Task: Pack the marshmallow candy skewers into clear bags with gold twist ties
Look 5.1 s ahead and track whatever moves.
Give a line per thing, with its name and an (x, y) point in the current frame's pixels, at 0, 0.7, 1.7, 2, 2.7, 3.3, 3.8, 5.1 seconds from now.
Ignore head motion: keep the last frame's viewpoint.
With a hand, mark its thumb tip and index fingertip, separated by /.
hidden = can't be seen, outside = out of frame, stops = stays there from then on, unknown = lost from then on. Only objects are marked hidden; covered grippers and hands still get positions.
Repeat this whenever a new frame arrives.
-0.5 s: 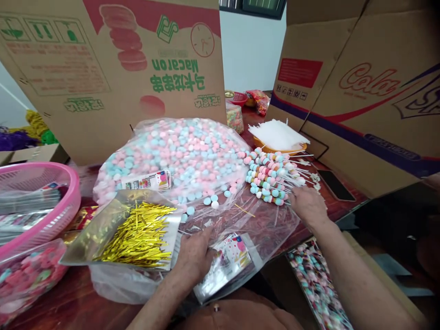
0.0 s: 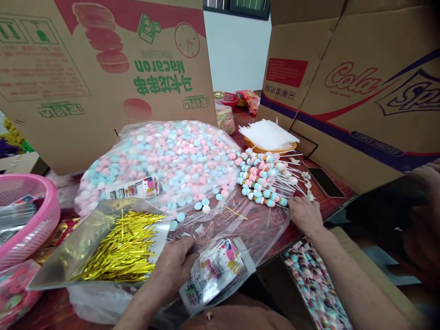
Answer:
pastel marshmallow skewer: hidden hidden hidden hidden (250, 201) (216, 212) (220, 208) (221, 266)
clear printed candy bag: hidden hidden hidden hidden (207, 238) (199, 246) (196, 246) (210, 270)
left hand: (199, 254)/(203, 252) (193, 258)/(203, 253) (208, 262)/(204, 250) (199, 255)/(203, 254) (203, 251)/(201, 256) (198, 260)/(194, 268) (183, 262)/(186, 273) (219, 293)/(208, 275)

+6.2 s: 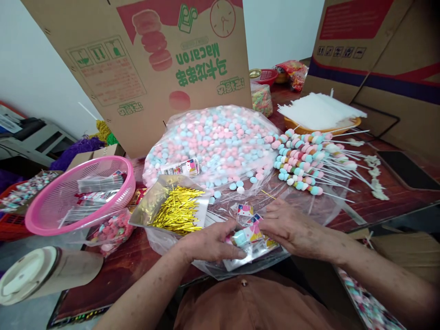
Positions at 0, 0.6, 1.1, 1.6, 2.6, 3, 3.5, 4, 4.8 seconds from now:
pastel marshmallow skewer: (244, 237) (213, 263) (217, 263) (205, 270) (164, 268) (195, 267) (202, 273) (203, 266) (199, 207)
clear printed candy bag: (244, 236) (216, 259) (218, 256) (206, 267) (164, 266) (195, 266) (202, 270) (203, 264) (200, 209)
gold twist tie: hidden hidden hidden hidden (183, 210) (193, 235) (206, 239) (207, 233) (205, 230)
left hand: (246, 256)/(249, 241) (236, 237)/(234, 247) (225, 231)/(228, 237) (224, 245)/(229, 246) (167, 239)/(173, 241) (200, 235)/(204, 235) (204, 241)/(212, 242) (206, 233)/(204, 215) (201, 223)/(212, 225)
right hand: (261, 229)/(267, 238) (240, 227)/(245, 234) (223, 227)/(229, 239) (226, 236)/(211, 235) (191, 211)/(193, 218) (196, 233)/(203, 241) (205, 243)/(208, 250) (203, 237)/(213, 247) (212, 225)/(217, 232)

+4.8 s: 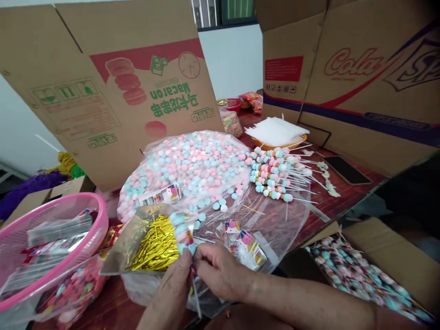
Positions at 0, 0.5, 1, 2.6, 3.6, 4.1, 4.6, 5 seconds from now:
pastel marshmallow skewer: (184, 237) (240, 231) hidden hidden hidden hidden hidden hidden
clear printed candy bag: (184, 239) (240, 231) hidden hidden hidden hidden hidden hidden
pastel marshmallow skewer: hidden hidden hidden hidden (248, 205) (255, 226) (254, 229) (255, 221)
clear printed candy bag: hidden hidden hidden (225, 224) (219, 232) (221, 239) (220, 235) (223, 227)
left hand: (187, 254)/(199, 254) (223, 249)/(223, 256) (237, 243)/(228, 241) (220, 238)/(221, 243) (204, 248)/(211, 242) (202, 248)/(210, 247) (204, 237)/(209, 238) (207, 232)/(211, 236)
right hand: (198, 255)/(204, 261) (245, 239)/(245, 236) unknown

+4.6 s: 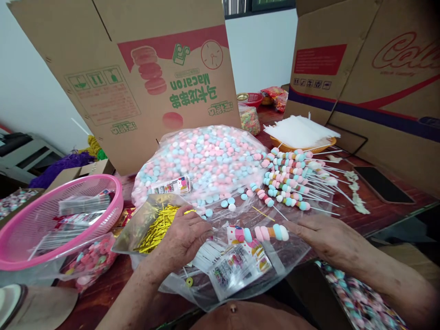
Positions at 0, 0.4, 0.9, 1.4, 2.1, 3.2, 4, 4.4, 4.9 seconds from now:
pastel marshmallow skewer: (263, 234) (264, 225) (271, 221) (271, 226) (265, 237) (222, 224) (222, 207) (219, 212) (216, 217)
clear printed candy bag: (225, 235) (229, 227) (231, 223) (233, 224) (237, 231) (229, 231) (225, 212) (221, 215) (218, 220)
left hand: (209, 234)/(214, 236) (212, 230)/(216, 233) (210, 229)/(217, 228) (209, 227)/(218, 226) (217, 225)/(221, 228) (233, 215)/(235, 224) (237, 230)/(223, 221) (224, 227)/(226, 226) (224, 233)/(228, 235)
right hand: (301, 232)/(277, 226) (303, 239)/(278, 229) (306, 240)/(286, 225) (311, 243)/(289, 228) (308, 249)/(282, 237) (237, 242)/(239, 257) (241, 236)/(243, 253) (240, 241)/(237, 252) (236, 245)/(233, 253)

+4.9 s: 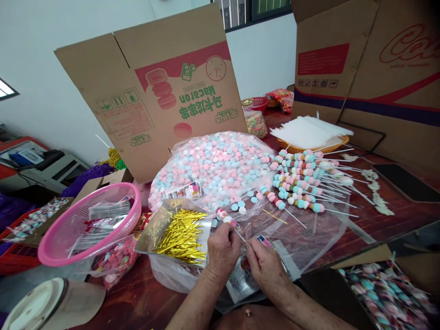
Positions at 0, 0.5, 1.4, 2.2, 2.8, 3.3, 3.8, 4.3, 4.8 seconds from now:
pastel marshmallow skewer: (227, 219) (235, 237) (229, 258) (167, 283) (186, 277) (186, 279) (190, 276) (184, 307) (195, 260)
clear printed candy bag: (229, 222) (238, 237) (232, 254) (169, 279) (185, 274) (186, 275) (191, 272) (184, 304) (196, 259)
gold twist tie: hidden hidden hidden (191, 230) (185, 249) (192, 230) (191, 253) (191, 273) hidden
left hand: (235, 234)/(240, 236) (234, 245)/(232, 224) (241, 248)/(244, 259) (173, 275)/(181, 269) (186, 248)/(192, 250) (184, 247)/(189, 249) (190, 256)/(200, 256) (187, 277)/(201, 246) (177, 232)/(200, 231)
right hand: (248, 246)/(245, 255) (265, 242)/(272, 259) (249, 229)/(244, 233) (193, 231)/(197, 238) (190, 253)/(199, 261) (198, 233)/(202, 242) (192, 255)/(203, 263) (186, 278)/(186, 294) (206, 255)/(211, 265)

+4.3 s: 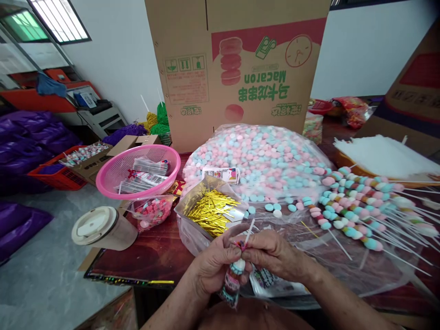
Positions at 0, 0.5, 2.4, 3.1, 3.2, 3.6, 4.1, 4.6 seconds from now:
pastel marshmallow skewer: (234, 277) (242, 239) hidden hidden hidden hidden hidden hidden
clear printed candy bag: (234, 274) (243, 238) hidden hidden hidden hidden hidden hidden
clear printed candy bag: hidden hidden hidden hidden hidden (290, 235) (301, 230) (295, 234)
left hand: (243, 252)/(248, 228) (232, 206)/(245, 213) (293, 250)/(286, 242) (282, 250)/(278, 245) (280, 245)/(279, 246) (288, 238)/(285, 234) (296, 240)/(294, 236) (294, 239)/(288, 246)
right hand: (242, 252)/(235, 266) (258, 239)/(256, 249) unknown

